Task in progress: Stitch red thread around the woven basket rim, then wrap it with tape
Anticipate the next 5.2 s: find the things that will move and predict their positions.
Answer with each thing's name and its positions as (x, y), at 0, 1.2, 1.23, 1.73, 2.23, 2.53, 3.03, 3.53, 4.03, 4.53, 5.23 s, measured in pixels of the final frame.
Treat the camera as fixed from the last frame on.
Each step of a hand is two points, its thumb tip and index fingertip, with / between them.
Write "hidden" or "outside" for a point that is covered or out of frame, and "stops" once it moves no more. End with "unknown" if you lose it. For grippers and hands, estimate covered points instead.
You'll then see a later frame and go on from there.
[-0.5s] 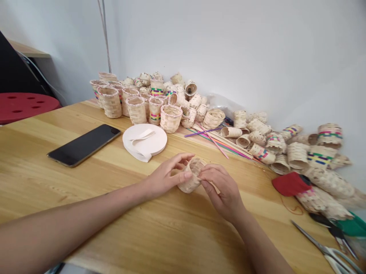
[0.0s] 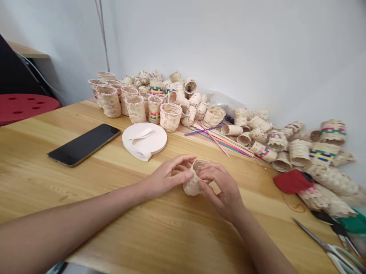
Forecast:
small plain woven basket: (194, 178) (197, 178) (197, 177) (197, 179) (197, 179) (198, 179) (191, 176) (184, 173) (195, 172) (188, 167) (188, 169)
white-handled scissors: (330, 249) (330, 249) (330, 249) (330, 249) (330, 249) (330, 249) (330, 249) (330, 249) (311, 231) (229, 173) (216, 183)
right hand: (202, 183)/(199, 183) (207, 193)/(204, 165) (212, 190)/(208, 161) (211, 179)/(204, 159) (210, 179)/(201, 162) (210, 179)/(201, 161) (218, 163)/(214, 150) unknown

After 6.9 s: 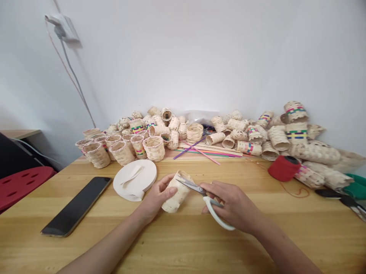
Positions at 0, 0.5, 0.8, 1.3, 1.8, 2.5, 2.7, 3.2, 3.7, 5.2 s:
small plain woven basket: (177, 193) (177, 193) (177, 188) (175, 181) (179, 183) (193, 196) (191, 197) (191, 197) (180, 187) (180, 190)
white-handled scissors: (207, 197) (207, 197) (217, 188) (210, 192) (214, 187) (211, 189) (210, 187) (209, 188) (215, 187) (204, 197)
left hand: (177, 188)/(181, 174) (178, 189)/(181, 175) (178, 188)/(176, 170) (181, 189)/(174, 167) (185, 195)/(173, 169) (188, 199)/(184, 174) (183, 190)/(189, 178) (186, 192)/(191, 180) (183, 188)/(178, 172) (184, 191)/(180, 173)
right hand: (205, 204)/(197, 187) (204, 205)/(201, 194) (209, 195)/(207, 181) (207, 200)/(202, 185) (204, 191)/(206, 177) (202, 193)/(202, 178) (202, 193)/(202, 178) (202, 194)/(201, 179) (207, 192)/(205, 176) (202, 204)/(196, 188)

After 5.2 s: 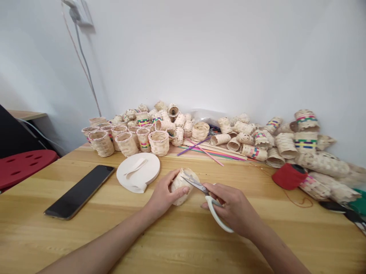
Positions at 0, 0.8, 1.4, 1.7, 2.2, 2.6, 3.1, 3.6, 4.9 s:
small plain woven basket: (184, 186) (182, 179) (185, 183) (192, 191) (192, 194) (192, 195) (187, 184) (179, 179) (182, 181)
white-handled scissors: (208, 196) (243, 174) (217, 186) (213, 196) (208, 198) (204, 198) (219, 190) (211, 190) (209, 191)
left hand: (188, 187)/(184, 170) (186, 187)/(181, 166) (192, 197)/(185, 169) (197, 205)/(192, 178) (198, 206)/(195, 183) (198, 207)/(197, 183) (189, 191)/(187, 172) (183, 178)/(175, 164) (187, 186)/(181, 168)
right hand: (205, 203)/(200, 186) (242, 176)/(242, 165) (209, 188)/(208, 176) (205, 197)/(206, 182) (202, 200)/(201, 189) (203, 201)/(197, 189) (210, 192)/(209, 177) (211, 193)/(205, 179) (208, 193)/(203, 185)

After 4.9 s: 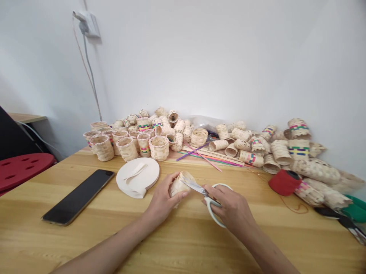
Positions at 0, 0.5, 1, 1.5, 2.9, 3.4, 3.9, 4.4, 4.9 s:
small plain woven basket: (181, 186) (181, 185) (184, 191) (189, 193) stops
white-handled scissors: (208, 196) (209, 196) (259, 190) (264, 194) stops
left hand: (186, 191)/(181, 173) (185, 190)/(180, 172) (181, 184)/(184, 173) (183, 187)/(189, 173) (189, 196)/(189, 177) (186, 190)/(189, 180) (190, 191)/(190, 181) (187, 192)/(185, 175) (189, 192)/(190, 180)
right hand: (207, 199)/(202, 190) (207, 199)/(203, 190) (263, 191)/(258, 186) (209, 203)/(191, 172) (193, 198)/(190, 185) (190, 202)/(191, 188) (199, 190)/(193, 179) (199, 191)/(198, 178) (199, 190)/(198, 182)

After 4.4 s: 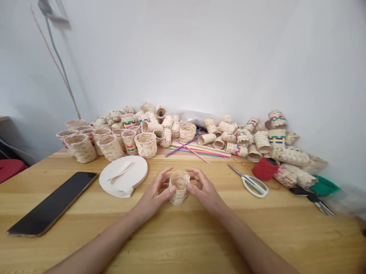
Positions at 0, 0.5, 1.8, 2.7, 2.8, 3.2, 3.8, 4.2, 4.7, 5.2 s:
small plain woven basket: (179, 188) (180, 190) (184, 182) (180, 191) (179, 191) (179, 193) (179, 195) (178, 194) (181, 189) (181, 189)
left hand: (175, 188)/(174, 172) (177, 188)/(178, 176) (175, 185)/(173, 174) (177, 188)/(177, 173) (177, 188)/(178, 173) (178, 189)/(179, 175) (177, 187)/(181, 174) (178, 189)/(180, 174) (175, 187)/(174, 170) (177, 191)/(176, 175)
right hand: (187, 187)/(187, 174) (187, 185)/(187, 178) (182, 194)/(189, 166) (188, 183)/(184, 173) (187, 185)/(184, 174) (186, 187)/(183, 175) (186, 186)/(185, 175) (186, 187)/(184, 175) (186, 187)/(188, 169) (185, 190)/(187, 175)

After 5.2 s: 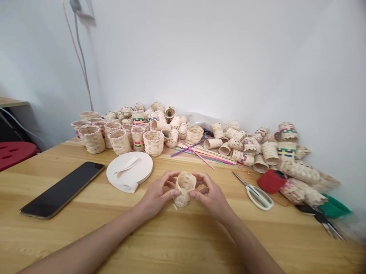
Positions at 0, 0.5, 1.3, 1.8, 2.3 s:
small plain woven basket: (185, 189) (185, 189) (179, 180) stops
left hand: (181, 190)/(181, 174) (181, 191)/(181, 176) (172, 178)/(174, 168) (172, 180)/(171, 169) (172, 180)/(170, 170)
right hand: (189, 190)/(192, 175) (190, 192)/(191, 177) (178, 205)/(176, 206) outside outside

